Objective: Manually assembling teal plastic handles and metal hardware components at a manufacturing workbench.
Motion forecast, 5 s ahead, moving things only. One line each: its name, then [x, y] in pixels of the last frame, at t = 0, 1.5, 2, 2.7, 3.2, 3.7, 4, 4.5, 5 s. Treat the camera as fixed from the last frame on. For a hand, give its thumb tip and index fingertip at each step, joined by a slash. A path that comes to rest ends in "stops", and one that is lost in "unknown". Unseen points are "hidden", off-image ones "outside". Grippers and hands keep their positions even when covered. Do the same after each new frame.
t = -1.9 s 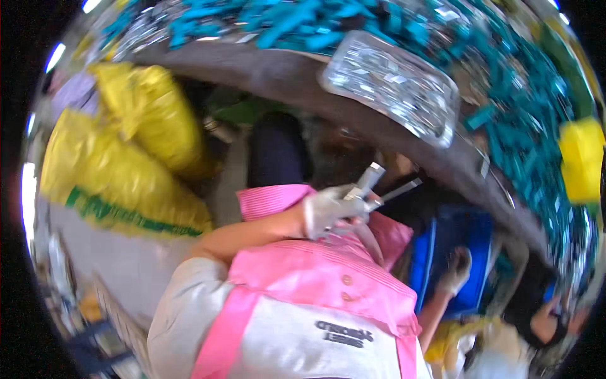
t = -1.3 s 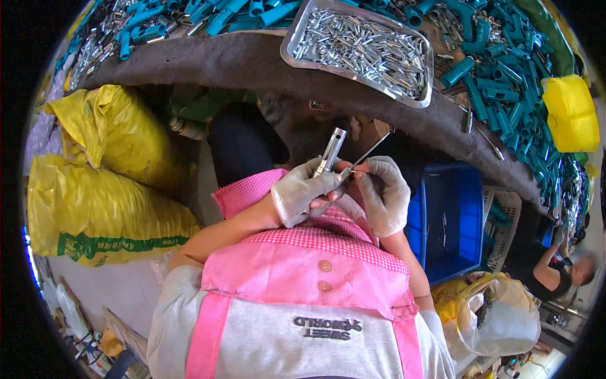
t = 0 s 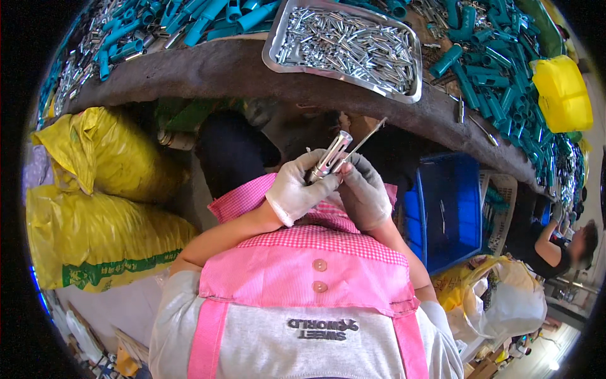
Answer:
slotted steel tube: [329, 157] [317, 184] [320, 189] [324, 190] [330, 197] [333, 202] [330, 203] [326, 202] [329, 189]
thin steel rod: [363, 142] [386, 162] [369, 177] [373, 180] [372, 184] hidden hidden hidden hidden
left hand: [337, 179]/[341, 161] [315, 179]/[327, 174] [324, 186]/[337, 182] [328, 188]/[341, 183] [333, 195]/[347, 188] [333, 200]/[347, 194] [333, 201]/[345, 196] [324, 197]/[337, 197] [328, 186]/[338, 183]
right hand: [349, 164]/[339, 158] [413, 165]/[410, 158] [382, 179]/[380, 173] [378, 182]/[377, 178] [365, 190]/[362, 183] [370, 189]/[367, 186] [366, 190]/[365, 189] [360, 187]/[357, 189] [352, 181]/[355, 173]

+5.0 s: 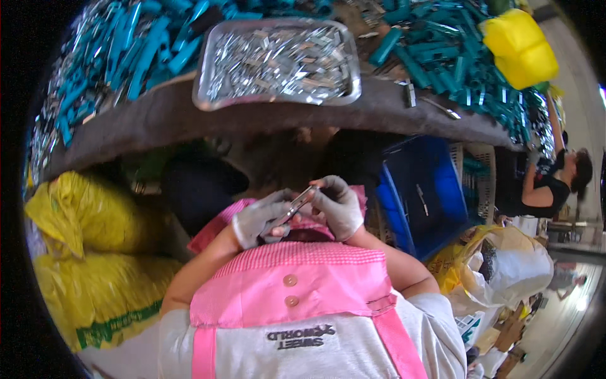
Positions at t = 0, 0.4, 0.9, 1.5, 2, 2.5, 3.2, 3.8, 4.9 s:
slotted steel tube: [293, 208] [276, 189] [256, 164] [261, 157] [260, 158] [244, 152] [248, 144] [274, 164] [260, 185]
teal slotted plastic sleeve: [385, 46] [385, 46] [385, 46] [385, 46] [385, 46] [385, 46] [385, 46] [385, 46] [313, 148]
left hand: [290, 205]/[300, 199] [270, 190]/[281, 174] [249, 163]/[259, 147] [257, 156]/[264, 139] [257, 155]/[262, 140] [238, 160]/[242, 143] [239, 137]/[255, 129] [270, 156]/[276, 150] [266, 172]/[279, 159]
right hand: [313, 194]/[315, 185] [361, 122]/[359, 117] [381, 56]/[369, 44] [403, 29]/[405, 25] [371, 2]/outside [319, 5]/[324, 0] [340, 49]/[336, 47] [296, 138]/[291, 136] [326, 149]/[323, 118]

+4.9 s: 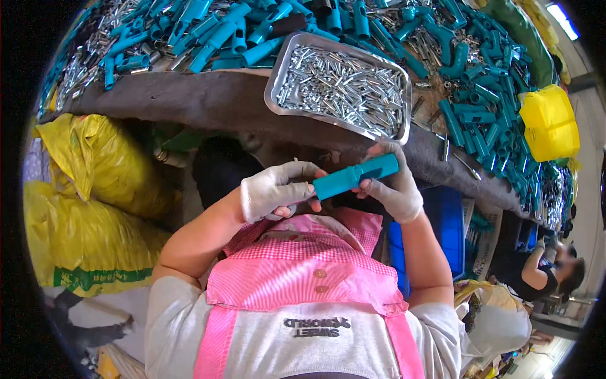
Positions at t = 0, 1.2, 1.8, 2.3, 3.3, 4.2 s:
slotted steel tube: [301, 196] [332, 196] hidden hidden hidden hidden
teal slotted plastic sleeve: [355, 176] [317, 199] [321, 148] [291, 152] [310, 166] [300, 167]
small steel pin: hidden hidden hidden [297, 150] [310, 176] hidden
left hand: [311, 186]/[322, 177] [316, 190]/[323, 194] [301, 150]/[315, 153] [278, 160]/[294, 158] [294, 174]/[302, 165] [283, 176]/[295, 165]
right hand: [369, 181]/[372, 152] [335, 163]/[326, 178] [386, 110]/[385, 105] [314, 153]/[314, 146] [318, 183]/[317, 179] [303, 169]/[297, 157]

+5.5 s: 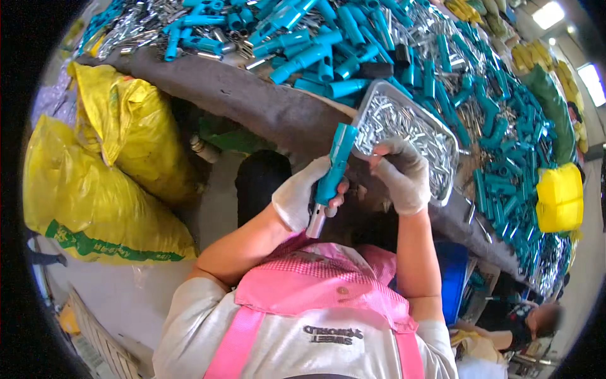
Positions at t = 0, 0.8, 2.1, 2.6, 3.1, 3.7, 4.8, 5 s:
slotted steel tube: [317, 220] hidden [329, 255] [329, 256] [333, 235] [293, 222] hidden hidden
teal slotted plastic sleeve: [336, 164] [347, 172] [370, 205] [370, 209] [359, 188] [311, 172] [390, 211] [382, 224]
black grip sleeve: [376, 70] [376, 70] [376, 70] [376, 70] [376, 70] [383, 61] [446, 224] [419, 237]
left hand: [326, 158]/[341, 170] [346, 191]/[341, 172] [364, 194]/[392, 202] [366, 200]/[391, 209] [349, 186]/[364, 187] [305, 170]/[318, 172] [380, 225]/[385, 203] [381, 238]/[391, 215]
right hand: [374, 160]/[378, 153] [352, 184]/[353, 182] [378, 216]/[381, 213] [385, 215]/[372, 206] [326, 242]/[323, 220] [384, 68]/[385, 56] [438, 231]/[451, 210] [414, 240]/[417, 220]

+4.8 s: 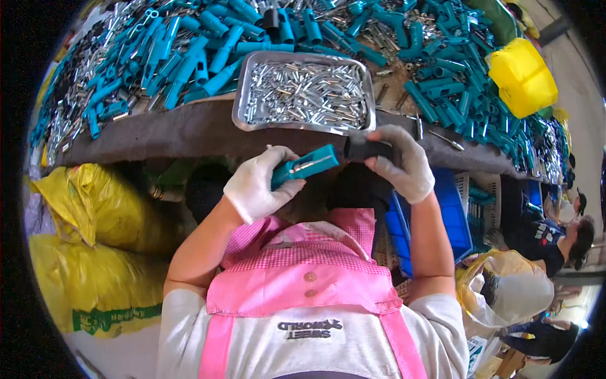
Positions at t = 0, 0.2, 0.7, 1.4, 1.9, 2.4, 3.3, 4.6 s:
teal slotted plastic sleeve: [305, 166] [306, 182] [299, 159] [296, 169] [312, 180] [275, 168] [289, 249] [275, 225]
black grip sleeve: [368, 150] [342, 177] [297, 163] [294, 173] [304, 183] [270, 173] [292, 248] [280, 225]
steel coil spring: hidden hidden hidden [343, 160] [334, 172] [292, 148] hidden hidden
teal pistol-grip handle: [414, 45] [414, 45] [414, 45] [414, 45] [414, 45] [376, 17] [336, 222] [321, 204]
left hand: [301, 184]/[295, 160] [312, 197]/[311, 169] [297, 181]/[290, 155] [299, 188]/[298, 154] [314, 196]/[308, 170] [285, 185]/[274, 164] [291, 269]/[303, 255] [277, 229]/[274, 209]
right hand: [369, 162]/[372, 134] [345, 183]/[339, 161] [379, 103]/[372, 97] [363, 168]/[356, 161] [359, 121]/[355, 109] [378, 34]/[390, 21] [334, 223]/[322, 220] [332, 149]/[313, 127]

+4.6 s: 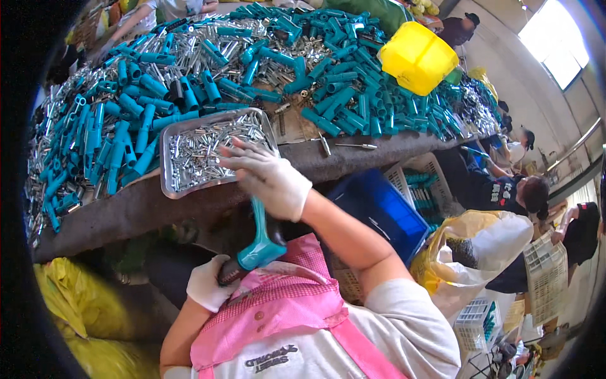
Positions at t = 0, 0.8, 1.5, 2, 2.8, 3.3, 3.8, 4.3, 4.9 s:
slotted steel tube: hidden hidden [126, 253] [143, 228] [240, 251] [238, 261] hidden hidden [152, 261]
teal slotted plastic sleeve: [228, 273] [228, 293] [158, 264] [167, 257] [229, 267] [223, 276] [176, 266] [169, 265] [161, 263]
black grip sleeve: [231, 271] [235, 288] [184, 275] [185, 279] hidden hidden hidden hidden hidden
teal pistol-grip handle: [261, 243] [258, 277] [217, 291] [208, 294] [187, 291] [175, 289] [165, 242] hidden hidden
steel hex nozzle: hidden hidden hidden hidden [244, 232] [250, 245] [169, 262] [176, 295] [139, 259]
left hand: [231, 276]/[222, 259] [242, 299]/[231, 278] [141, 262]/[153, 239] [147, 248]/[165, 234] [234, 270]/[239, 255] [234, 274]/[233, 258] [167, 275]/[184, 261] [184, 290]/[189, 278] [150, 271]/[165, 256]
right hand: [237, 192]/[220, 179] [273, 278]/[254, 258] [234, 304]/[209, 270] [297, 106]/[295, 100] [255, 228]/[249, 217] [260, 244]/[260, 233] [211, 275]/[213, 276] [199, 291]/[197, 290] [215, 259]/[207, 252]

